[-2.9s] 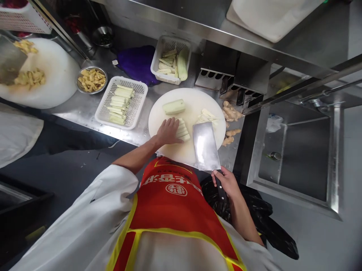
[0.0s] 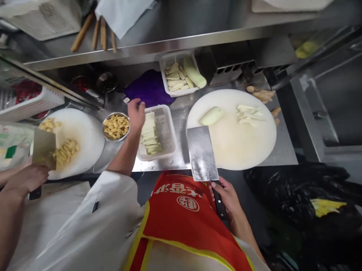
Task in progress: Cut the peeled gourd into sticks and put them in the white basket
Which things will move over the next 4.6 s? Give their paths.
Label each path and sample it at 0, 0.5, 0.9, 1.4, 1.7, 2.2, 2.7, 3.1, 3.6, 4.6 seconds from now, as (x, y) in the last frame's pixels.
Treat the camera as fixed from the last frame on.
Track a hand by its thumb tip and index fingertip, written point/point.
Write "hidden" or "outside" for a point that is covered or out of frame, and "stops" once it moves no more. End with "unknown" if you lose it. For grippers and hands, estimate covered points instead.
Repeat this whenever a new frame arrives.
steel cleaver with black handle: (203, 155) (219, 145) (232, 136) (249, 126) (240, 132) (246, 148) (222, 144) (221, 133) (231, 140) (233, 150)
peeled gourd piece: (211, 117) (211, 117) (211, 117) (222, 142) (223, 147) (223, 146) (225, 147) (222, 153) stops

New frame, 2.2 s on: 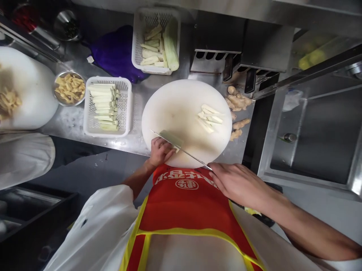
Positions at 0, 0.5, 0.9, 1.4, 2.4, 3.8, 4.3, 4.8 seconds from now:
steel cleaver with black handle: (182, 151) (169, 140) (173, 129) (177, 138) (167, 149) (176, 159) (199, 172) (177, 160)
peeled gourd piece: (171, 142) (173, 143) (168, 148) stops
left hand: (173, 150)/(170, 145) (174, 150)/(171, 146) (167, 158)/(166, 152) (166, 157)/(168, 151) (167, 155)/(169, 150) (165, 157)/(166, 154) stops
right hand: (213, 173)/(212, 176) (193, 158)/(193, 161) (193, 145)/(195, 147) (199, 157)/(199, 158) (199, 167)/(195, 167) (214, 183)/(207, 182) (232, 199)/(232, 204) (207, 184)/(209, 187)

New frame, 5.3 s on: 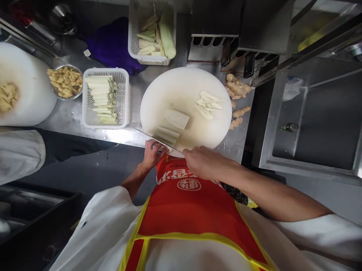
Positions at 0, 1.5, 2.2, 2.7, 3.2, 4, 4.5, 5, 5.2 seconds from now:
steel cleaver with black handle: (159, 141) (217, 157) (222, 156) (224, 156) (221, 150) (217, 148) (212, 153) (212, 155) (210, 156)
peeled gourd piece: (166, 136) (165, 137) (168, 137) (168, 137) (167, 137) (186, 138) stops
left hand: (166, 149)/(163, 144) (164, 152)/(165, 142) (168, 158)/(170, 144) (200, 115)/(201, 104) (156, 147)/(165, 134) (185, 147)/(183, 138) (184, 136)/(185, 135) (182, 131)/(186, 129) (182, 132)/(186, 130)
right hand: (193, 159)/(188, 161) (242, 182)/(241, 187) (239, 183)/(235, 187) (236, 183)/(233, 187) (236, 175)/(232, 179) (229, 176)/(228, 180) (222, 182)/(218, 184) (208, 181)/(210, 183) (204, 177)/(208, 181)

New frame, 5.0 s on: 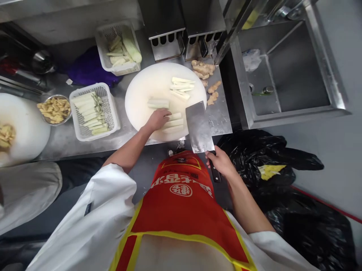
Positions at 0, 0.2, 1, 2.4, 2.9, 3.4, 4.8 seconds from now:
steel cleaver with black handle: (200, 129) (199, 131) (195, 127) (188, 132) (184, 130) (180, 133) (192, 121)
thin gourd offcut strips: hidden hidden hidden hidden (176, 116) (173, 113) (189, 92)
left hand: (168, 118)/(171, 116) (168, 118)/(171, 116) (183, 129)/(176, 114) (184, 130)/(179, 114) (171, 133)/(167, 116) (173, 135)/(168, 117) (181, 101)/(182, 93)
right hand: (205, 152)/(207, 154) (201, 152)/(206, 154) (196, 148)/(201, 150) (189, 153)/(193, 155) (187, 150)/(191, 151) (183, 155)/(188, 156) (197, 140)/(202, 139)

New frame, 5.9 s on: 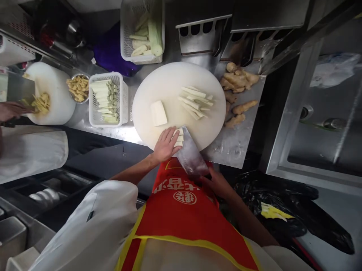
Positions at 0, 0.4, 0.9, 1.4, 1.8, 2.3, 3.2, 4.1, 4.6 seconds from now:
steel cleaver with black handle: (190, 153) (173, 139) (185, 149) (195, 145) (187, 136) (163, 137) (194, 155) (172, 147) (176, 155)
peeled gourd piece: (177, 138) (163, 114) (143, 94) stops
peeled gourd half: (159, 114) (159, 114) (159, 114) (166, 124) (162, 134) stops
left hand: (182, 148)/(181, 132) (166, 127)/(165, 107) (157, 97)/(159, 83) (159, 125)/(172, 120) (159, 141)/(163, 135) (158, 140)/(164, 135) (162, 145)/(163, 139) (163, 144)/(164, 140) (162, 145)/(163, 143)
right hand: (201, 176)/(199, 169) (175, 166)/(178, 160) (177, 179)/(184, 177) (200, 176)/(201, 171) (204, 162)/(203, 160) (195, 164)/(192, 163) (229, 201)/(221, 199) (209, 183)/(200, 182) (198, 184)/(192, 178)

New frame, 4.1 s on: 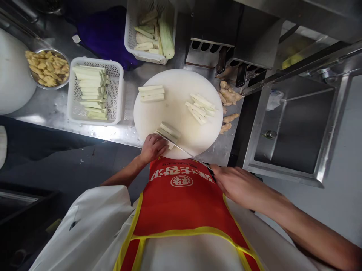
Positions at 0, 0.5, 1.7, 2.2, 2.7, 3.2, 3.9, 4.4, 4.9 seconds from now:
steel cleaver with black handle: (181, 149) (189, 156) (206, 166) (217, 163) (221, 164) (233, 160) (197, 155) (183, 155) (182, 152)
left hand: (166, 146)/(166, 142) (164, 147)/(165, 145) (164, 149)/(162, 141) (171, 153)/(166, 145) (179, 158)/(172, 150) (212, 126)/(201, 121) (168, 137)/(174, 133) (175, 134)/(176, 134) (167, 149)/(174, 132)
right hand: (222, 180)/(212, 180) (215, 182)/(206, 177) (245, 197)/(234, 193) (244, 189)/(235, 187) (244, 189)/(237, 191) (245, 189)/(238, 185) (198, 182)/(195, 183) (171, 173)/(174, 177) (168, 169)/(171, 173)

